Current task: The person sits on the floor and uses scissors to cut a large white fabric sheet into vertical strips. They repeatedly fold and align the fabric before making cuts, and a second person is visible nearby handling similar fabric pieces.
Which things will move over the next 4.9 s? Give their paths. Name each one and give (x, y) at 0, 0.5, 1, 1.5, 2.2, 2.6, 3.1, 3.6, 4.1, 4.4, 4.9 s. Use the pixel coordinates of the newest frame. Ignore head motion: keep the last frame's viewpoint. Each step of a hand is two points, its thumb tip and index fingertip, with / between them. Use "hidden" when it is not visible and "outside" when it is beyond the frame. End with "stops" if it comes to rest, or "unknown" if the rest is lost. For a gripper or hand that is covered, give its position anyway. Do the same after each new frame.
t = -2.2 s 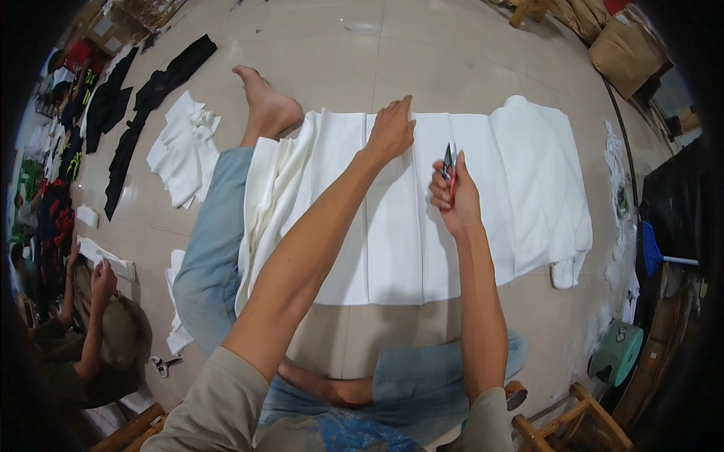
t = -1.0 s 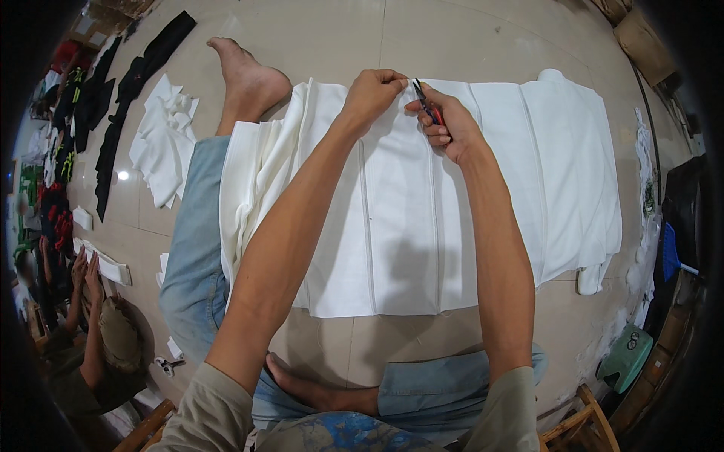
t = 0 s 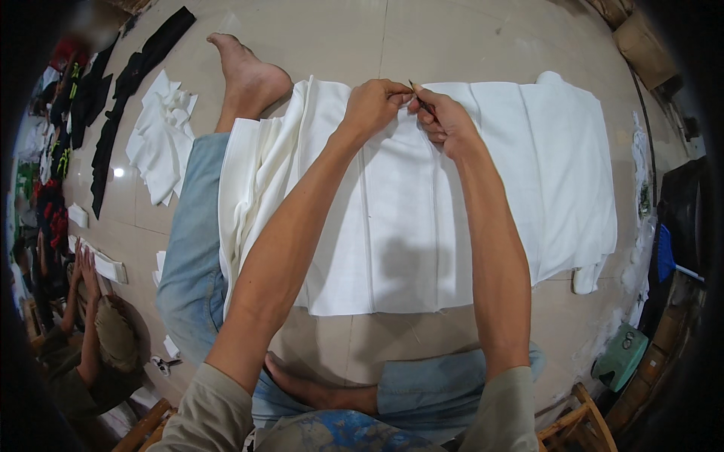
red-handled thread snips: (423, 102) (442, 217) (367, 103) (360, 107) (389, 97) (393, 95) (342, 117) (338, 114) (388, 101) (404, 97) (347, 108)
large white fabric sheet: (428, 200) (422, 204) (410, 198) (407, 197) (404, 197) (394, 200) (395, 198) (394, 198) (394, 203) (389, 203) (377, 202)
left hand: (402, 92)/(404, 88) (337, 124)/(337, 94) (349, 100)/(340, 88) (342, 92)/(341, 89) (352, 104)/(344, 92) (334, 111)/(333, 102) (329, 107)/(332, 102) (327, 110)/(330, 104) (319, 123)/(317, 110) (314, 116)/(309, 110) (308, 115)/(310, 110)
right hand: (423, 82)/(412, 104) (452, 193)/(420, 210) (369, 80)/(355, 109) (359, 85)/(348, 117) (391, 77)/(378, 103) (394, 76)/(376, 104) (341, 98)/(326, 124) (338, 94)/(326, 120) (383, 86)/(373, 110) (401, 82)/(390, 107) (348, 84)/(335, 109)

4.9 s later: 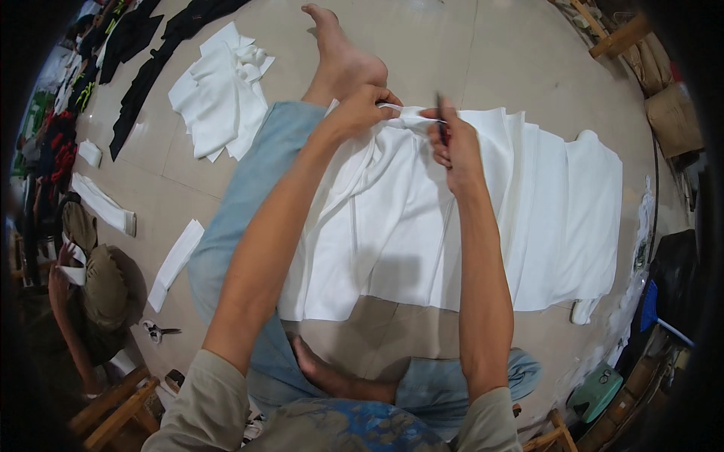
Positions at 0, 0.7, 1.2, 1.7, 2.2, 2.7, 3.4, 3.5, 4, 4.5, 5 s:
red-handled thread snips: (442, 121) (415, 128) (416, 125) (490, 248) (477, 286) (450, 317) (424, 322) (426, 320) (429, 325) (493, 318) (527, 286)
large white fabric sheet: (452, 211) (453, 212) (452, 212) (457, 216) (480, 224) (480, 230) (472, 228) (473, 230) (475, 230) (485, 225) (489, 221)
left hand: (399, 114)/(398, 109) (398, 111)/(399, 107) (401, 119)/(403, 112) (423, 185)/(436, 161) (410, 278)/(422, 254) (415, 305)/(415, 301) (411, 308)/(410, 305) (411, 310)/(410, 307) (407, 322)/(395, 321) (400, 362)/(402, 344) (407, 312)/(416, 287)
right hand: (451, 101)/(429, 118) (417, 110)/(399, 133) (416, 106)/(404, 128) (500, 234)/(472, 239) (469, 285)/(461, 287) (440, 316)/(431, 318) (435, 308)/(413, 324) (437, 305)/(416, 322) (439, 312)/(420, 327) (486, 315)/(486, 309) (513, 284)/(515, 289)

